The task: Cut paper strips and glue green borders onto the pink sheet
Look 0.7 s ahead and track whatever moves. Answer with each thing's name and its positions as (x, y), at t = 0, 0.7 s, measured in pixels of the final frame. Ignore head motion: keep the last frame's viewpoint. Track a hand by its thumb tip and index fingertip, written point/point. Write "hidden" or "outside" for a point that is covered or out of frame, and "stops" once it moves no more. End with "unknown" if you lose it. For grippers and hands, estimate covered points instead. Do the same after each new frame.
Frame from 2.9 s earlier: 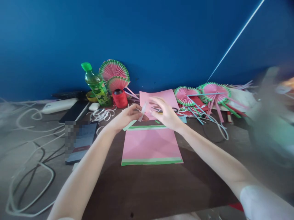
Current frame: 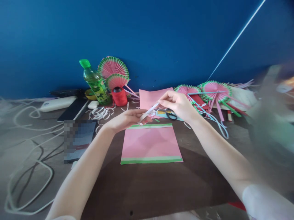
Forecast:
left hand: (143, 121)/(152, 113) (143, 115)/(151, 110)
right hand: (158, 101)/(160, 103) (165, 94)/(167, 97)

